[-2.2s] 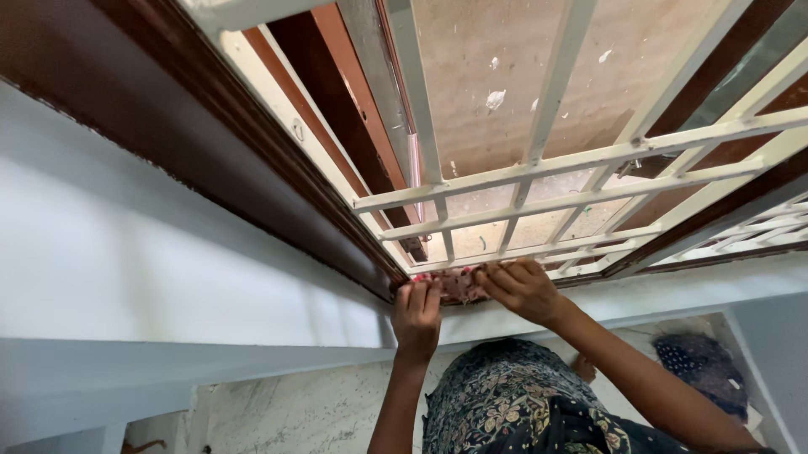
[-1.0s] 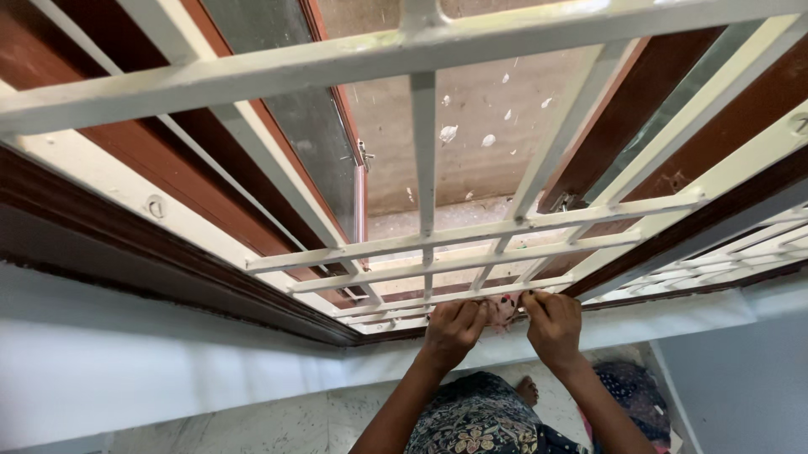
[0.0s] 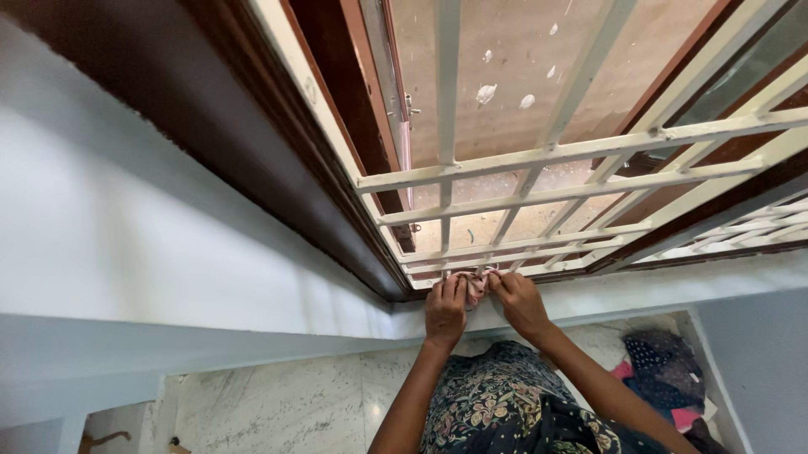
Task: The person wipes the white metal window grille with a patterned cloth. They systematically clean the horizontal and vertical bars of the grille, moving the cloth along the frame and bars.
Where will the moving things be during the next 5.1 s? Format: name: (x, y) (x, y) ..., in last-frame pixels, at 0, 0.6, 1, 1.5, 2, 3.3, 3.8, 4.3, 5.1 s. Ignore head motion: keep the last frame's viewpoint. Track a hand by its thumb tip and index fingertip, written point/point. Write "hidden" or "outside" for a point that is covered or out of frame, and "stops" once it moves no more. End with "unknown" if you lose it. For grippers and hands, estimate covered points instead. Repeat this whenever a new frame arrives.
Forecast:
pink patterned cloth: (475, 285) (503, 295) (500, 288) (529, 282) (527, 281) (649, 260) (646, 256) (690, 254) (701, 269)
left hand: (463, 294)/(463, 275) (480, 306)/(485, 293) (489, 306)/(494, 283) (506, 302)/(516, 279) (523, 290)/(527, 279) (642, 289)/(631, 252) (633, 269)/(633, 255) (669, 278)/(666, 252) (687, 289)/(697, 280)
right hand: (501, 288)/(491, 271) (529, 303)/(518, 281) (505, 303)/(503, 279) (548, 298)/(541, 274) (540, 292)/(537, 270) (671, 275)/(661, 249) (670, 260)/(660, 247) (723, 259)/(718, 242) (729, 285)/(717, 267)

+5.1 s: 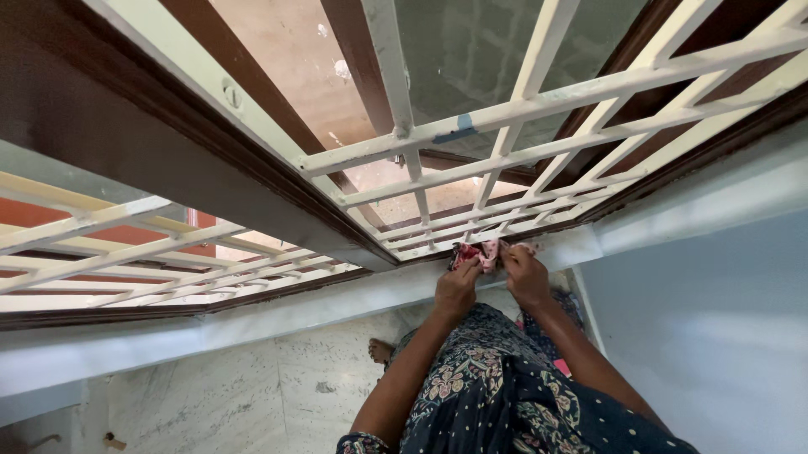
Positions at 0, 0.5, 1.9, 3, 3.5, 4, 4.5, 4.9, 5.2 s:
pink patterned cloth: (487, 253) (502, 233) (521, 222) (545, 253) (458, 263) (307, 286) (280, 295) (341, 292) (384, 284)
left hand: (474, 274)/(482, 264) (495, 256)/(497, 227) (508, 227)/(509, 201) (507, 256)/(513, 262) (401, 266)/(416, 271) (248, 303)/(258, 293) (237, 304)/(235, 299) (297, 291)/(299, 288) (339, 283)/(340, 280)
right hand: (511, 266)/(501, 251) (509, 236)/(510, 228) (538, 216)/(538, 197) (582, 253)/(590, 238) (483, 260)/(507, 239) (326, 294)/(343, 274) (324, 280)/(317, 279) (368, 287)/(388, 266) (425, 268)/(431, 257)

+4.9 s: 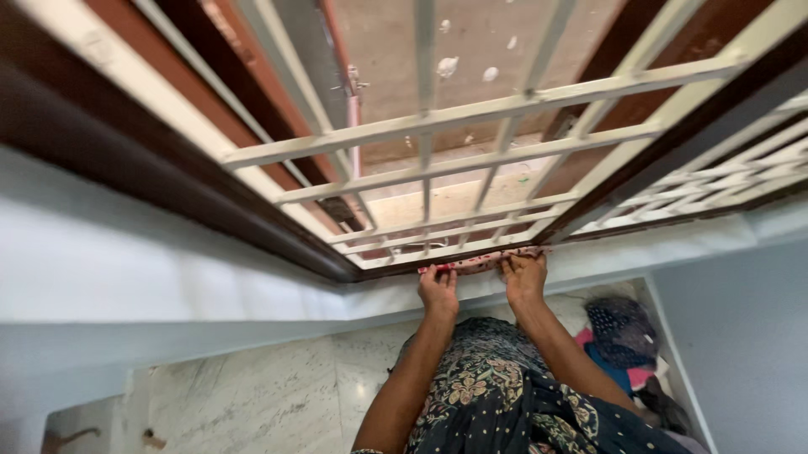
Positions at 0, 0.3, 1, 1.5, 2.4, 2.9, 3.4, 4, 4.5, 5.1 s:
pink patterned cloth: (478, 264) (522, 258) (625, 238) (666, 230) (492, 251) (422, 266) (496, 259) (620, 162) (567, 231) (596, 230)
left hand: (430, 262)/(429, 260) (470, 257)/(470, 254) (559, 242)/(566, 235) (600, 234)/(601, 227) (424, 257)/(429, 252) (369, 263)/(368, 258) (446, 265)/(443, 263) (551, 229)/(552, 226) (512, 265)/(507, 260) (530, 264)/(510, 256)
right hand: (513, 258)/(531, 239) (571, 242)/(576, 232) (686, 221)/(691, 212) (727, 214)/(744, 206) (541, 234)/(542, 229) (455, 262)/(456, 250) (531, 267)/(556, 232) (584, 187)/(645, 164) (513, 233)/(524, 225) (597, 226)/(599, 219)

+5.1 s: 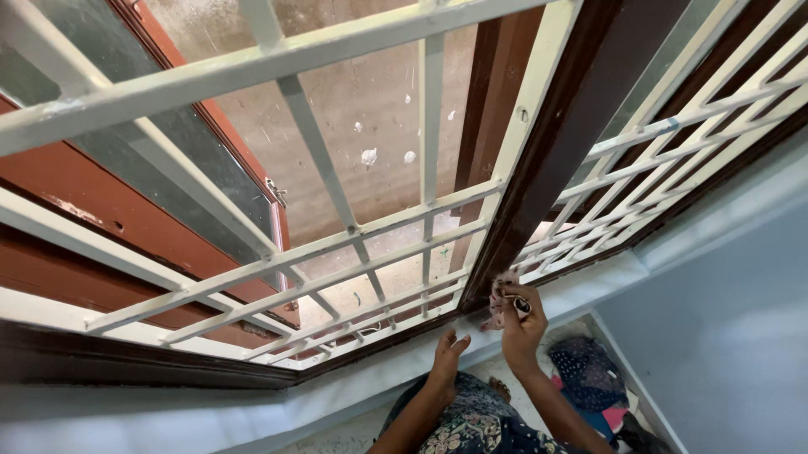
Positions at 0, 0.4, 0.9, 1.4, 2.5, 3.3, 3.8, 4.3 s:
pink patterned cloth: (505, 300) (497, 361) (515, 308) (572, 283) (533, 254) (505, 55) (482, 69) (513, 278)
left hand: (468, 335)/(451, 327) (497, 353)/(478, 291) (513, 321)/(507, 289) (551, 282)/(566, 250) (526, 259)/(532, 240) (529, 220)/(523, 208) (507, 247)/(507, 236) (483, 324)/(482, 316)
right hand: (505, 296)/(506, 289) (514, 337)/(502, 333) (523, 313)/(527, 293) (519, 331)/(539, 321) (477, 255)/(466, 248) (512, 108)/(548, 23) (455, 152)/(544, 19) (458, 297)/(472, 276)

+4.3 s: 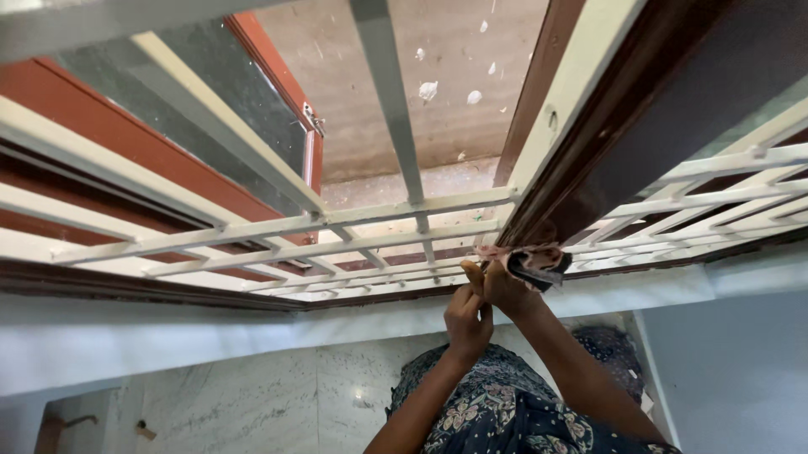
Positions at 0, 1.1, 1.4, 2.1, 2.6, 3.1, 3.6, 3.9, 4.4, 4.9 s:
pink patterned cloth: (530, 264) outside outside (481, 92) (476, 248) (476, 275) (436, 242) (414, 233) (416, 212) (416, 223)
left hand: (484, 300)/(486, 292) (563, 207)/(539, 169) (699, 29)/outside (542, 248)/(521, 221) (482, 282)/(466, 269) (413, 311)/(411, 308) (363, 245)/(349, 241) (374, 237)/(358, 211) (389, 219)/(388, 193) (396, 219)/(400, 210)
right hand: (467, 267)/(488, 251) (489, 113)/(575, 3) unknown

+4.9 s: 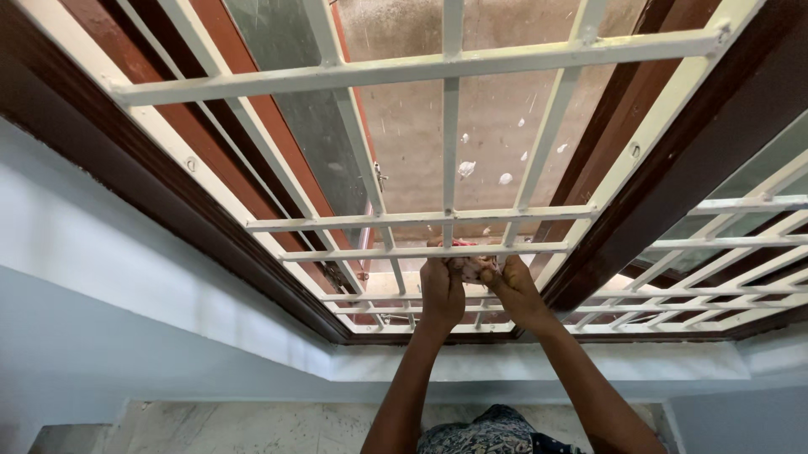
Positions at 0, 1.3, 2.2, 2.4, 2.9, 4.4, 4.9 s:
pink patterned cloth: (471, 265) (386, 281) (401, 273) (403, 287) (411, 279) (403, 296) (392, 328)
left hand: (456, 258)/(459, 251) (352, 296)/(336, 283) (381, 270)/(383, 254) (384, 265)/(388, 249) (396, 259)/(402, 253) (388, 289)/(384, 270) (371, 315)/(357, 319)
right hand: (484, 273)/(479, 258) (425, 284)/(436, 272) (422, 262)/(419, 255) (423, 265)/(419, 263) (427, 257)/(424, 262) (430, 287)/(426, 279) (425, 326)/(439, 330)

